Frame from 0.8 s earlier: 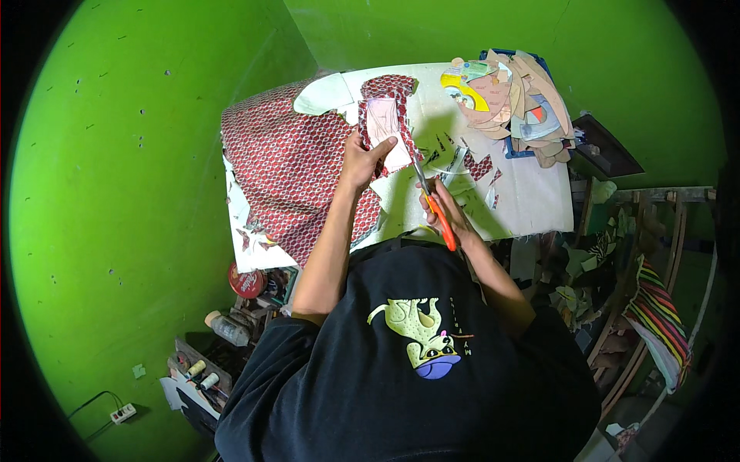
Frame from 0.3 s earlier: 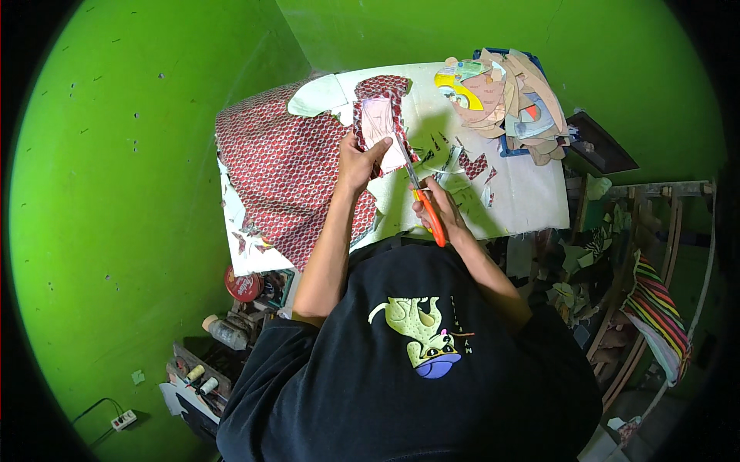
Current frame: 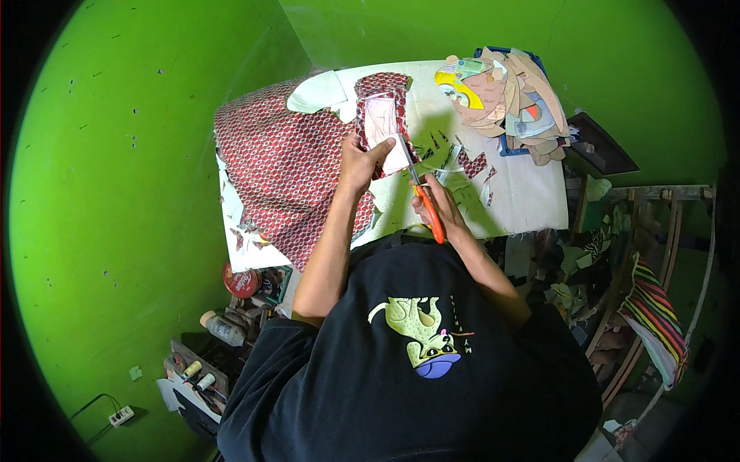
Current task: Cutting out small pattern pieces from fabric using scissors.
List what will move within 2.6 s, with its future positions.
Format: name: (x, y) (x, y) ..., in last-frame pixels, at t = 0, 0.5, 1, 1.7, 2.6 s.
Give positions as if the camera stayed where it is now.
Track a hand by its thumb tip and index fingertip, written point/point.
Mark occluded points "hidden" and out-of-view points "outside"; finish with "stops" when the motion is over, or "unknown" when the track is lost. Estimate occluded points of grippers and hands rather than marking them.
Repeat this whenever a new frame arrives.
orange-handled scissors: (420, 189) (422, 187) (422, 184) (429, 177) (439, 172)
red patterned fabric piece with pale paper template: (384, 132) (395, 141) (398, 141) (406, 149) (412, 156)
left hand: (392, 142)/(387, 133) (401, 149)/(398, 136) (406, 149)/(407, 137) (413, 157)/(414, 150) (417, 162)/(418, 151)
right hand: (406, 201)/(418, 192) (408, 192)/(423, 189) (406, 189)/(423, 185) (414, 179)/(420, 177) (432, 186)/(434, 180)

